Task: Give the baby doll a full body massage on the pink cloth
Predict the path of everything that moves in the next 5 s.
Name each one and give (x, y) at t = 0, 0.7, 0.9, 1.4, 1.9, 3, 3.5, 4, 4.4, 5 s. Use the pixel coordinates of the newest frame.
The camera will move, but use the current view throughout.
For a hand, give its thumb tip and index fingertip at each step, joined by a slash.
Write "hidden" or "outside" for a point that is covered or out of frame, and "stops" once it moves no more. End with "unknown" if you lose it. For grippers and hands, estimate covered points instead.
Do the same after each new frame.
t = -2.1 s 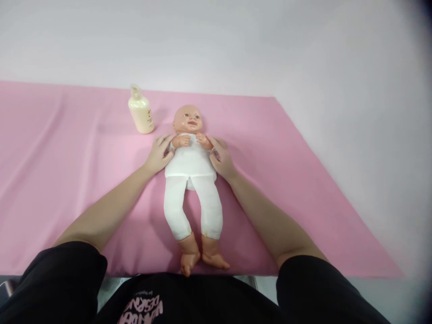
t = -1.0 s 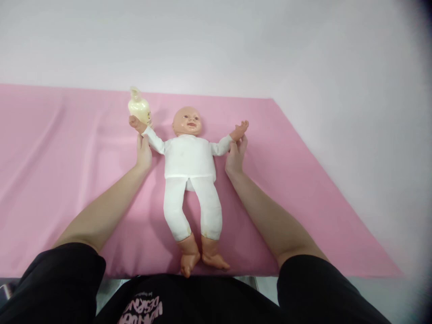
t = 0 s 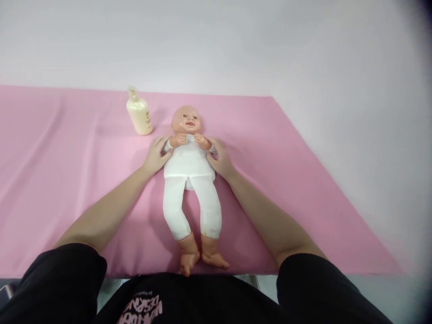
left hand: (173, 149)/(172, 136) (173, 149)/(173, 138) (173, 149)/(173, 138) (168, 143)/(164, 131) (143, 136)/(130, 126) (161, 140)/(145, 120) (151, 135)/(133, 118) (172, 148)/(177, 136) (171, 149)/(178, 137) (145, 133)/(127, 124)
right hand: (207, 152)/(204, 137) (207, 152)/(204, 137) (206, 152)/(203, 137) (211, 146)/(216, 130) (231, 140)/(244, 128) (217, 142)/(235, 123) (229, 139)/(250, 124) (207, 150)/(200, 137) (207, 151)/(198, 139) (233, 142)/(248, 129)

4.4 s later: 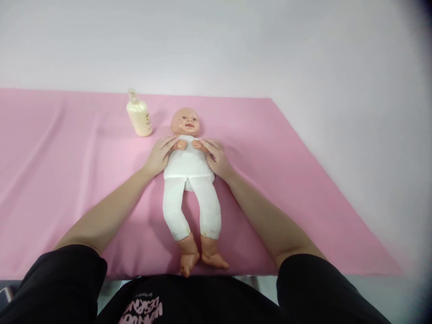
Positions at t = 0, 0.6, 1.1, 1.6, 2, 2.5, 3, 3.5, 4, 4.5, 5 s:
left hand: (171, 150)/(178, 139) (145, 134)/(127, 126) (163, 144)/(160, 126) (173, 151)/(179, 139) (164, 145)/(157, 126) (140, 135)/(131, 127) (166, 146)/(162, 128) (172, 150)/(176, 138) (154, 138)/(141, 122) (154, 138)/(142, 122) (171, 150)/(176, 138)
right hand: (207, 152)/(197, 140) (232, 144)/(247, 131) (215, 145)/(223, 127) (209, 156)/(197, 142) (210, 149)/(214, 132) (231, 143)/(242, 130) (212, 146)/(219, 129) (206, 153)/(202, 138) (224, 141)/(239, 125) (225, 141)/(240, 125) (207, 152)/(201, 138)

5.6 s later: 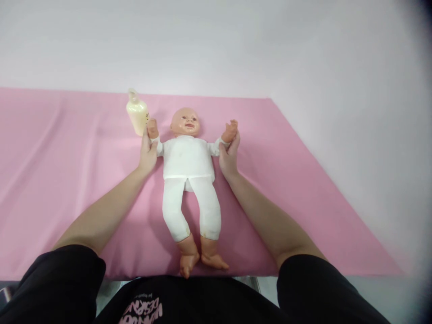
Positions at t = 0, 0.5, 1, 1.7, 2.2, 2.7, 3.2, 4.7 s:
left hand: (157, 139)/(149, 124) (152, 134)/(141, 121) (171, 149)/(171, 134) (160, 141)/(148, 123) (148, 134)/(133, 125) (166, 146)/(159, 130) (167, 147)/(161, 130) (171, 149)/(173, 136)
right hand: (221, 142)/(234, 124) (224, 141)/(237, 125) (207, 150)/(206, 137) (213, 145)/(221, 128) (228, 141)/(240, 128) (211, 147)/(216, 130) (209, 149)/(210, 133) (208, 152)/(201, 138)

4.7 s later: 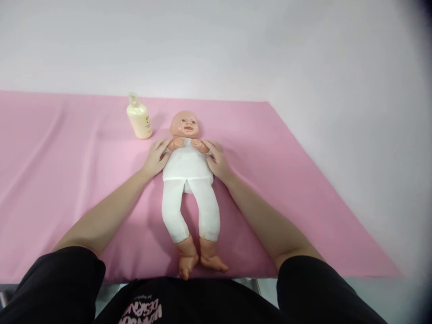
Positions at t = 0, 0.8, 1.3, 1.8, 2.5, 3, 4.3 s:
left hand: (170, 152)/(173, 139) (151, 140)/(145, 129) (144, 136)/(139, 130) (170, 152)/(173, 140) stops
right hand: (207, 154)/(200, 140) (217, 146)/(226, 128) (226, 142)/(236, 129) (205, 154)/(201, 141) (207, 156)/(200, 141) (207, 155)/(200, 141) (228, 143)/(240, 130)

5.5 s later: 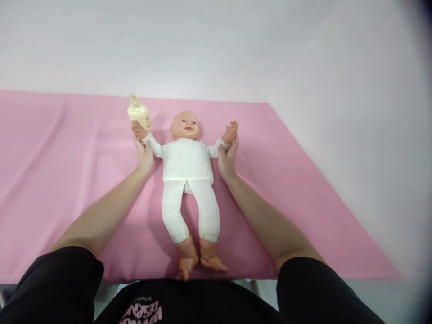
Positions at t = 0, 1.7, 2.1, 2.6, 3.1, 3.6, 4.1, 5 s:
left hand: (150, 139)/(138, 128) (141, 137)/(133, 129) (167, 148)/(167, 136) (162, 145)/(155, 129) (149, 139)/(139, 128) (169, 153)/(176, 142) (151, 140)/(140, 129) (168, 153)/(175, 141)
right hand: (220, 145)/(234, 129) (224, 144)/(242, 130) (211, 150)/(211, 136) (211, 148)/(218, 133) (222, 144)/(236, 131) (210, 153)/(201, 142) (218, 147)/(230, 132) (209, 154)/(201, 142)

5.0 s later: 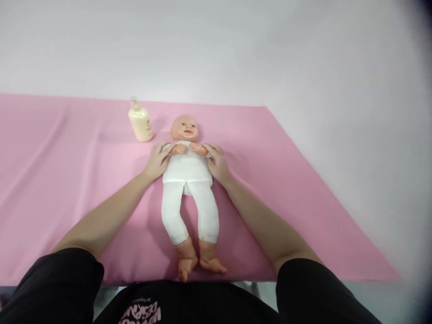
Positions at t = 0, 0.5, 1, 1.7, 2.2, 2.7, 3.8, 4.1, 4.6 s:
left hand: (168, 156)/(175, 144) (146, 141)/(138, 131) (157, 145)/(149, 130) (166, 150)/(162, 135) (144, 140)/(137, 134) (169, 154)/(172, 142) (144, 140)/(133, 129) (167, 151)/(165, 136) (156, 144)/(146, 129)
right hand: (208, 156)/(200, 145) (218, 148)/(229, 135) (214, 149)/(222, 136) (208, 153)/(210, 140) (223, 147)/(232, 137) (208, 155)/(204, 142) (225, 146)/(240, 132) (208, 154)/(208, 139) (215, 149)/(225, 133)

